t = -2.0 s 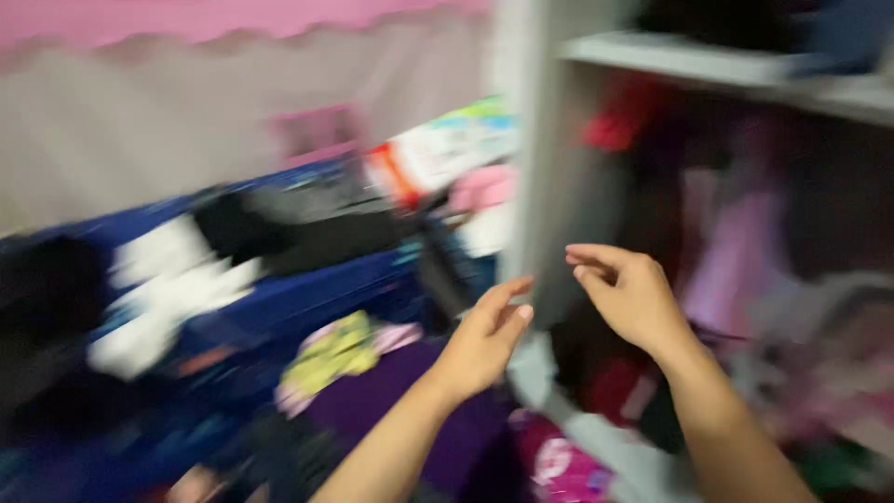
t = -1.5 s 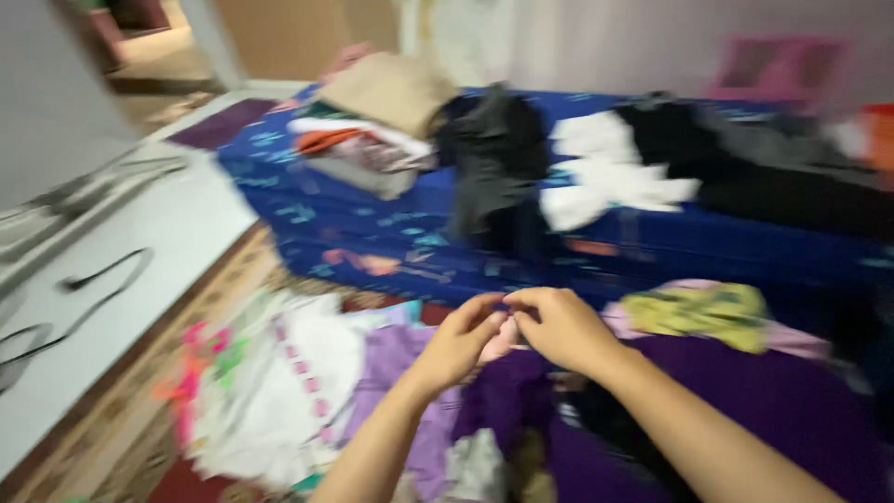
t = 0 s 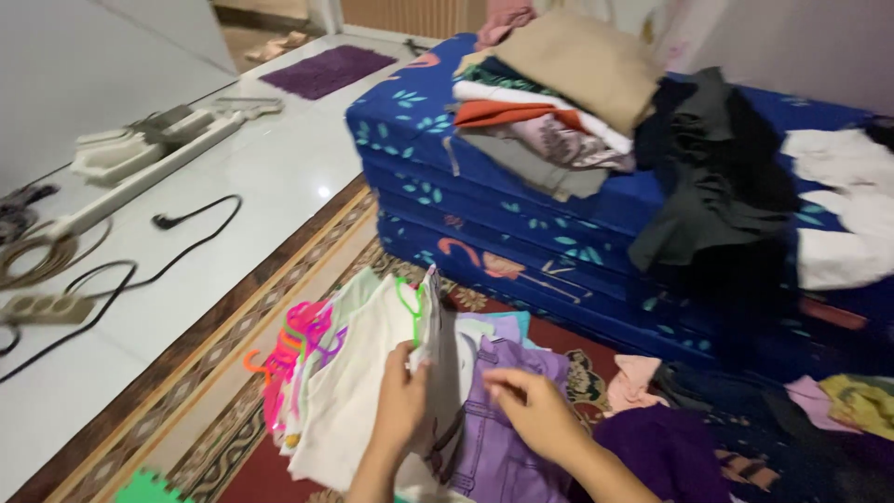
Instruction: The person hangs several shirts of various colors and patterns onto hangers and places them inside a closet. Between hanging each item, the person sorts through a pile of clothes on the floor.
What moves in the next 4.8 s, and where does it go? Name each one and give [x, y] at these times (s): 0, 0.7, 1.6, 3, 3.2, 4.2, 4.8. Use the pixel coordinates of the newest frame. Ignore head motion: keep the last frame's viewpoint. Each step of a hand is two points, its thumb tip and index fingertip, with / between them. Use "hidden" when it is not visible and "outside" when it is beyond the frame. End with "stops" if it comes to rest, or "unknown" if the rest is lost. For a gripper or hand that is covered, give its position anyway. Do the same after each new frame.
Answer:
white and purple printed shirt on green hanger: [468, 398] [842, 484] outside hidden hidden hidden hidden
left hand: [425, 362]/[415, 345] outside unknown
right hand: [493, 393]/[486, 376] outside unknown

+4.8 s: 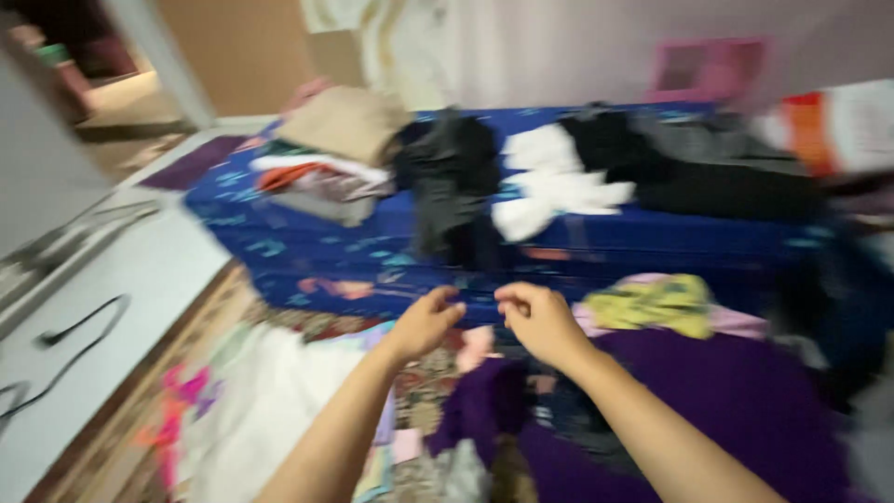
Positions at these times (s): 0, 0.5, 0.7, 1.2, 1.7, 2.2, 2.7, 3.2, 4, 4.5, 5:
cream shirt with red buttons on purple hanger: [272, 412] [272, 412] [272, 412] [276, 410] [329, 308] [546, 373] [690, 449] [729, 430] [803, 438] outside outside
left hand: [463, 307]/[455, 291] [238, 407]/[234, 397] [210, 428]/[193, 418] [214, 414]/[193, 404] [322, 333]/[315, 309] [509, 343]/[515, 313] [589, 305]/[505, 245] [641, 351]/[628, 339] [653, 350]/[650, 352] [722, 389]/[711, 342] outside
right hand: [507, 306]/[500, 294] [307, 376]/[300, 369] [281, 395]/[273, 390] [291, 396]/[284, 394] [325, 311]/[332, 302] [551, 299]/[552, 306] [772, 335]/[740, 342] outside outside outside unknown

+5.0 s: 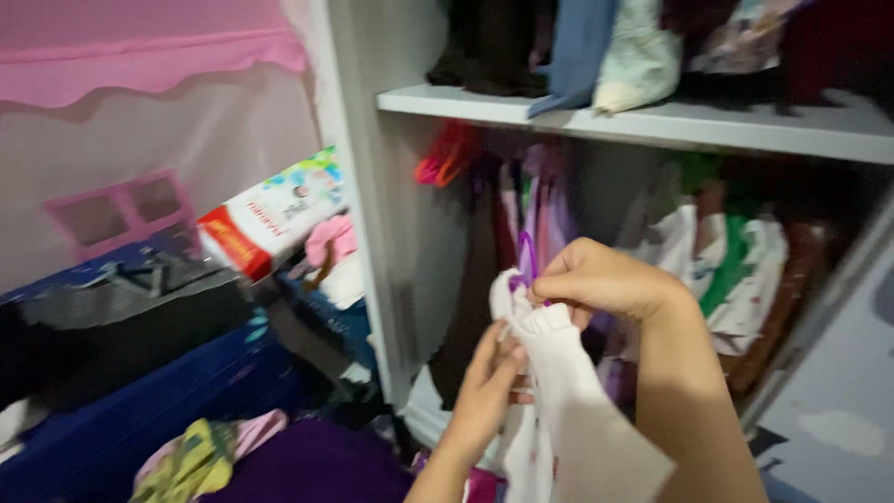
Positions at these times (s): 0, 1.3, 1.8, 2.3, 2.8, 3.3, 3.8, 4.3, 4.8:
cream shirt with red buttons on purple hanger: [566, 412] [608, 275] [623, 271] stops
left hand: [516, 353]/[499, 320] [577, 260]/[574, 250] [572, 271]/[568, 261] [330, 382]/[333, 360] outside unknown
right hand: [534, 293]/[537, 313] [634, 178]/[637, 180] [645, 188]/[650, 184] [363, 300]/[356, 290] outside unknown

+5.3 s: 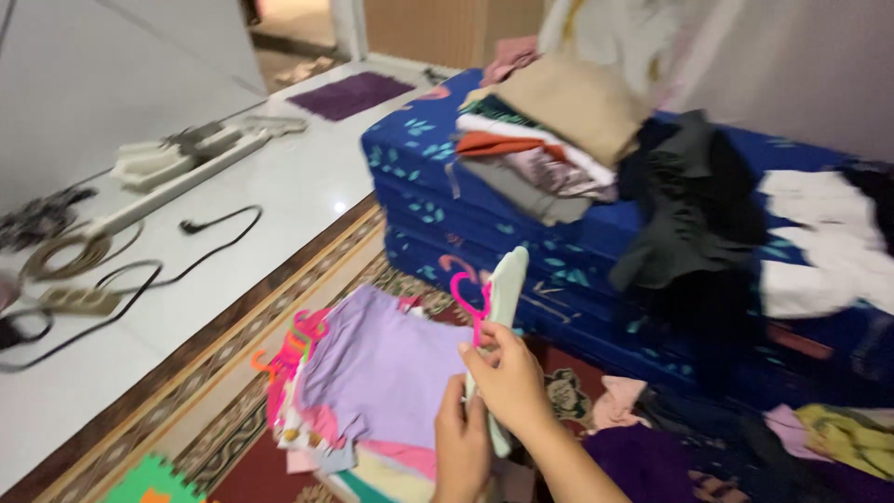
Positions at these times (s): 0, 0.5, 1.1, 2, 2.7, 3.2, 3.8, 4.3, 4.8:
pale green shirt on pink hanger: [503, 321] [822, 484] outside hidden hidden hidden hidden hidden hidden
left hand: [480, 388]/[483, 381] outside outside/[891, 471] outside unknown
right hand: [464, 347]/[477, 328] outside/[873, 411] outside unknown

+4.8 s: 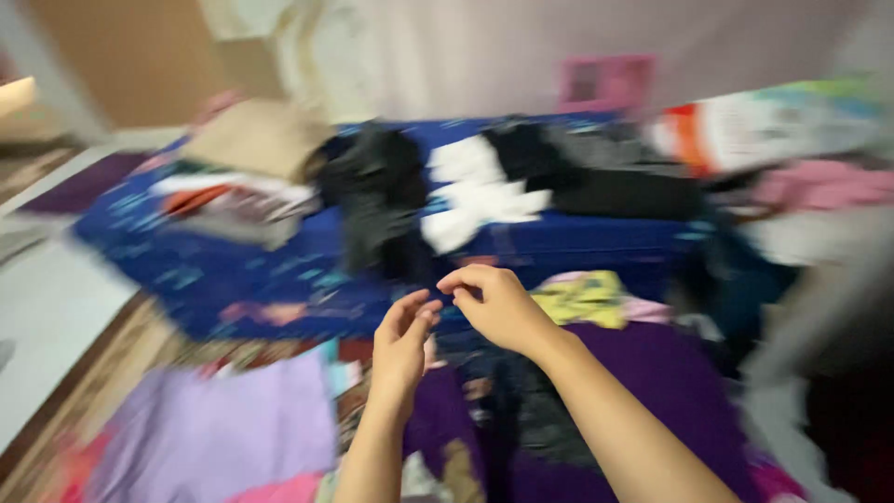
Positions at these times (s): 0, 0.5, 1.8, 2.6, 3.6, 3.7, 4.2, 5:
lilac cat-print shirt on pink hanger: [217, 426] [217, 426] [246, 401] [248, 399] [307, 370] [309, 381] [439, 390] [533, 402]
left hand: [428, 316]/[427, 296] [221, 399]/[226, 388] [150, 462]/[137, 461] [153, 451]/[135, 446] [259, 411]/[242, 378] [247, 405]/[229, 372] [357, 305]/[346, 265] [434, 313]/[442, 301]
right hand: [454, 294]/[444, 288] [251, 383]/[239, 380] [210, 431]/[204, 433] [245, 418]/[239, 419] [290, 336]/[288, 338] [309, 331]/[305, 332] [454, 321]/[456, 311] [607, 316]/[597, 296]

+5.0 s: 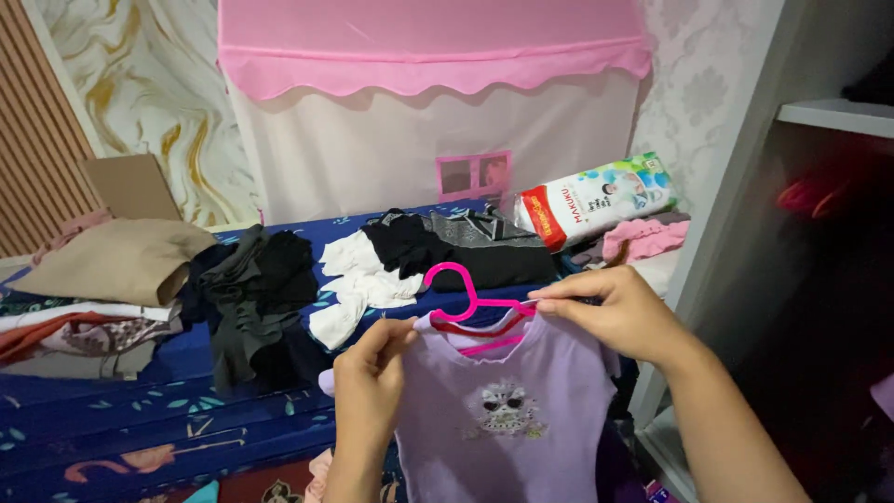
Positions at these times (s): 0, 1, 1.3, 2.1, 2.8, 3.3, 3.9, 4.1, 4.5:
lilac cat-print shirt on pink hanger: [500, 412] [494, 404] [454, 411] [448, 382] [451, 390] [453, 386] [505, 412] [531, 391] [792, 436]
left hand: [408, 338]/[412, 327] [398, 327]/[394, 319] [355, 325]/[351, 314] [325, 318]/[322, 315] [313, 340]/[316, 343] [340, 322]/[336, 317] [424, 328]/[404, 293] [462, 346]/[432, 298] [671, 377]/[653, 316]
right hand: [545, 310]/[535, 299] [536, 293]/[529, 285] [568, 319]/[567, 312] [520, 356]/[510, 358] [533, 354]/[504, 304] [531, 330]/[535, 267] [539, 318]/[528, 312] [588, 299]/[577, 291] [862, 333]/[846, 315]

